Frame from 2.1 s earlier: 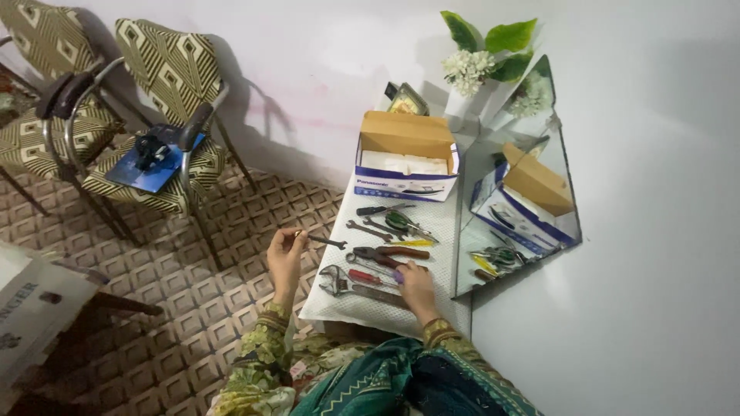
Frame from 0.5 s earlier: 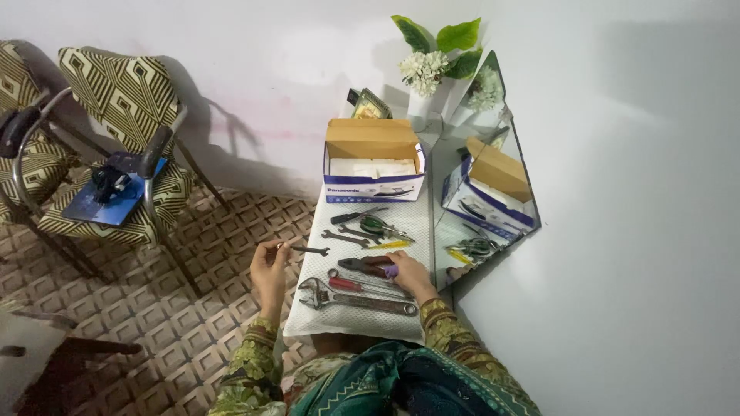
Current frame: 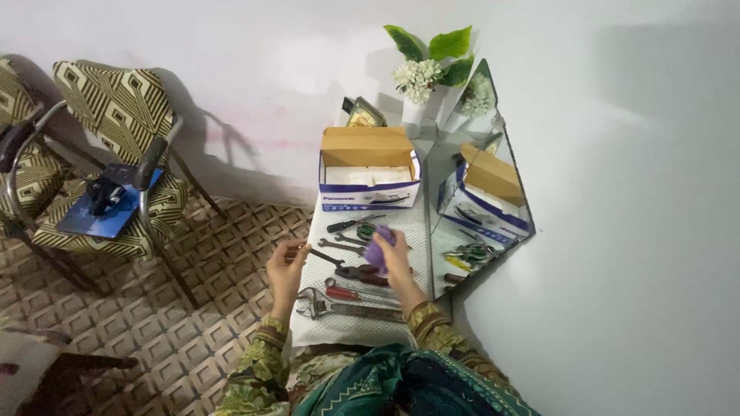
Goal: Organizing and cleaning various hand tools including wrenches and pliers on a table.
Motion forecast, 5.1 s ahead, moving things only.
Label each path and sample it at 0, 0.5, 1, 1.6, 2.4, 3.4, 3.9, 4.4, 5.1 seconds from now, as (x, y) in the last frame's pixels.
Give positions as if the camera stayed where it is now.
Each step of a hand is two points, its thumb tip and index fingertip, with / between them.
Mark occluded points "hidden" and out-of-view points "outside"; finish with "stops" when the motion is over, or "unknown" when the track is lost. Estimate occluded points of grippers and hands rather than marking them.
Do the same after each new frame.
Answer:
purple cloth: (378, 247) (341, 256) (383, 274) (378, 270) (377, 274) (378, 269) (380, 259) (345, 246) (360, 256)
silver combination wrench: (321, 255) (324, 249) (319, 245) (332, 267) stops
dark open-ended wrench: (341, 245) (341, 245) (341, 245) (341, 245) (345, 246) (329, 253) (319, 244) (325, 232) (319, 235)
left hand: (307, 246)/(304, 244) (315, 241)/(314, 238) (297, 239)/(296, 239) (311, 272)/(304, 272) (322, 253)/(321, 240) (311, 268)/(312, 261) (318, 244)/(313, 241) (331, 233)/(328, 230) (297, 225)/(302, 228)
right hand: (372, 239)/(382, 232) (349, 263)/(348, 248) (381, 276)/(387, 268) (378, 274)/(384, 264) (373, 280)/(382, 266) (374, 274)/(382, 262) (376, 258)/(381, 251) (342, 256)/(345, 237) (356, 262)/(358, 249)

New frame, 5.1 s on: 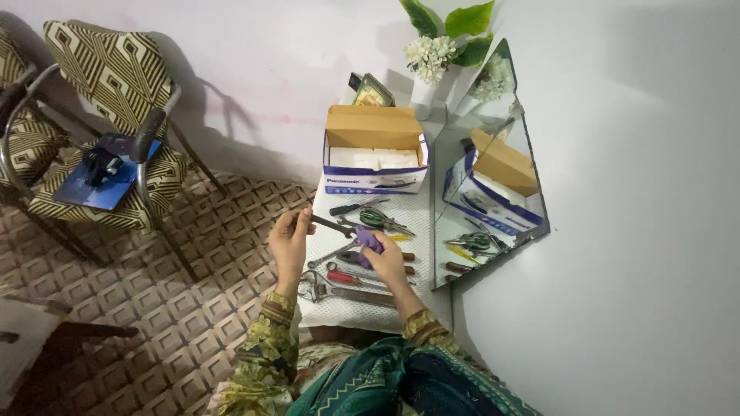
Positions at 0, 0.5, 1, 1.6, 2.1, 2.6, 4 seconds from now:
purple cloth: (367, 244) (370, 249) (380, 261) (377, 268) stops
dark open-ended wrench: (330, 224) (347, 230) (324, 233) (328, 247) (330, 246) (331, 240) (331, 240)
shorter dark open-ended wrench: (353, 225) (353, 225) (353, 225) (353, 225) (353, 225) (353, 225) (342, 240)
left hand: (306, 211)/(310, 213) (335, 219)/(332, 217) (304, 225)/(304, 223) (315, 258)/(307, 248) (316, 259)/(313, 245) (336, 241)/(335, 230) (333, 250)/(330, 238)
right hand: (362, 249)/(365, 236) (360, 253)/(368, 242) (378, 260)/(385, 246) (374, 281)/(378, 261) stops

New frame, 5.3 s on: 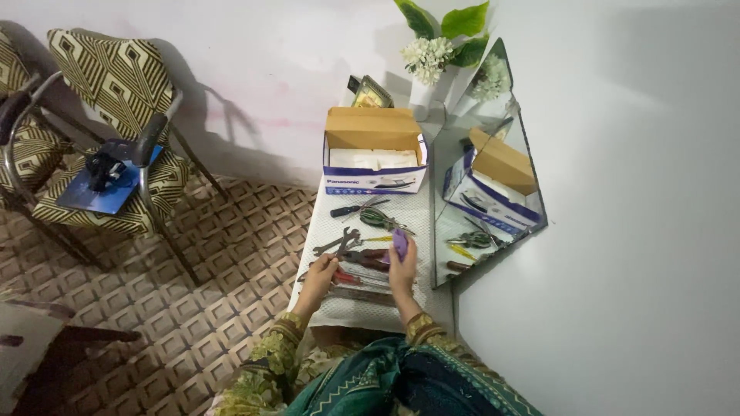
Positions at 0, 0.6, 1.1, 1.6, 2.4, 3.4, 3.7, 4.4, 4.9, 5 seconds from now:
purple cloth: (399, 244) (368, 243) (378, 245) (375, 252) (379, 269) (378, 269) (378, 269) (381, 236) (353, 248) (355, 251)
shorter dark open-ended wrench: (345, 246) (347, 259) (356, 247) (360, 250) (346, 243) (350, 232) stops
thin metal pin: hidden hidden hidden hidden hidden hidden (357, 222) (345, 232) (335, 240) (334, 239)
left hand: (336, 258)/(343, 262) (348, 258)/(352, 273) (346, 259)/(345, 255) (349, 260)/(350, 254) (331, 248)/(329, 237) (351, 225)/(352, 221) (355, 223)/(357, 222) (341, 229)/(346, 236) (328, 230)/(335, 236) (324, 229)/(331, 235)
right hand: (389, 247)/(399, 234) (371, 240)/(376, 237) (385, 241)/(381, 231) (379, 249)/(373, 242) (384, 275)/(380, 262) (384, 276)/(381, 261) (385, 276)/(381, 260) (382, 235)/(383, 226) (349, 252)/(351, 237) (350, 252)/(350, 239)

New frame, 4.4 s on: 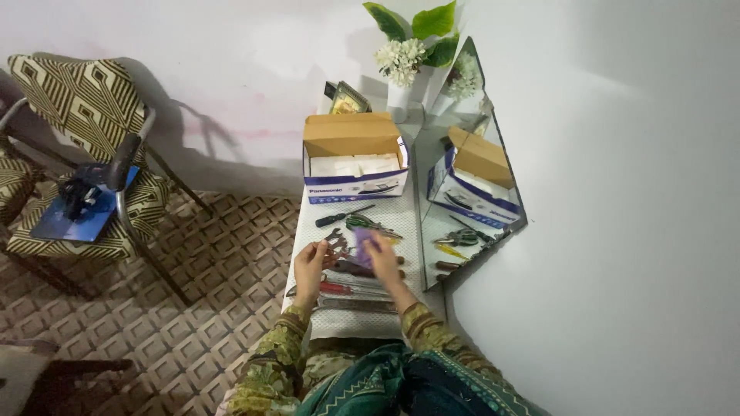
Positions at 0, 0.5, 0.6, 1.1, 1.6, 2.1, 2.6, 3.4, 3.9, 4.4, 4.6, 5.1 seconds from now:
purple cloth: (364, 245) (336, 260) (338, 263) (344, 269) (378, 249) (380, 250) (382, 254) (396, 250) (373, 265) (376, 264) (364, 273) (372, 270)
yellow screwdriver: (391, 242) (391, 242) (391, 242) (391, 242) (391, 242) (361, 241) (366, 239) (412, 204) (376, 229) (347, 238) (370, 250) (347, 291)
thin metal pin: (327, 244) (317, 253) (316, 252) (333, 251) (306, 233) (311, 234) (317, 238) hidden hidden hidden hidden hidden
left hand: (322, 241)/(328, 248) (308, 244)/(316, 249) (304, 243)/(313, 248) (326, 254)/(332, 257) (312, 245)/(319, 250) (316, 246)/(324, 250) (319, 249)/(325, 252) (376, 247)/(377, 240) (362, 236)/(369, 239) (347, 251)/(346, 238) (359, 268)/(357, 254) (332, 299)/(329, 289)
right hand: (365, 244)/(365, 234) (331, 266)/(332, 250) (332, 265)/(332, 252) (343, 271)/(342, 259) (381, 250)/(375, 234) (385, 251)/(376, 242) (388, 255)/(374, 248) (399, 245)/(401, 222) (378, 264)/(372, 241) (382, 252)/(383, 244) (368, 261)/(368, 252) (374, 262)/(371, 253)

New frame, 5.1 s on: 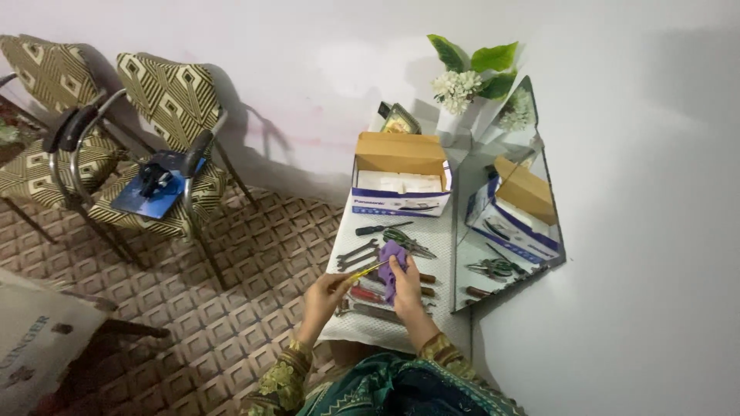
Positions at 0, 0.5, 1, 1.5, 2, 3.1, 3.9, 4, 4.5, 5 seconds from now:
purple cloth: (391, 267) (374, 258) (380, 273) (372, 296) (388, 295) (388, 295) (388, 295) (388, 295) (388, 295) (376, 271)
yellow screwdriver: (364, 273) (337, 271) (316, 267) (336, 282) (386, 254) (398, 240) stops
green screwdriver: (401, 239) (401, 239) (401, 239) (401, 239) (401, 239) (401, 239) (396, 228) (392, 222) (344, 250) (343, 238)
left hand: (350, 283)/(349, 274) (326, 272)/(321, 268) (308, 272)/(306, 265) (334, 278)/(331, 271) (355, 311)/(344, 270) (347, 319)/(344, 272) (347, 319)/(345, 270) (346, 317)/(345, 270) (353, 250)/(358, 248) (344, 252)/(349, 254)
right hand: (393, 256)/(393, 247) (374, 263)/(377, 247) (379, 277)/(378, 259) (371, 295)/(371, 279) (407, 260)/(408, 256) (404, 254)/(407, 252) (417, 242)/(417, 245) (412, 243)/(408, 248) (371, 271)/(367, 275) (373, 273)/(374, 258)

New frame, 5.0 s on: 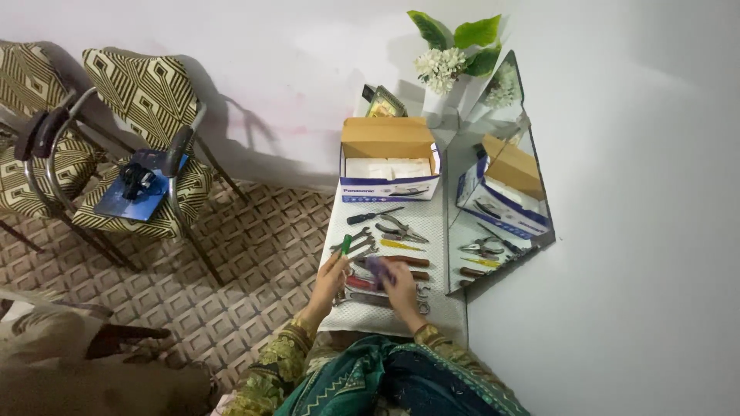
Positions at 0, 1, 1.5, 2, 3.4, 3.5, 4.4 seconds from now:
purple cloth: (379, 272) (386, 256) (382, 256) (413, 250) (380, 263) (380, 268) (387, 272)
green screwdriver: (345, 248) (368, 267) (363, 264) (382, 254) hidden hidden hidden
left hand: (345, 259)/(351, 260) (372, 270)/(374, 255) (370, 268)/(372, 252) (374, 268)/(377, 269) (368, 261)/(380, 269) (365, 261)/(377, 272) (371, 271)/(379, 269)
right hand: (378, 277)/(377, 261) (383, 251)/(388, 241) (386, 251)/(389, 241) (418, 236)/(410, 237) (392, 245)/(388, 235) (384, 252)/(382, 242) (382, 265)/(389, 254)

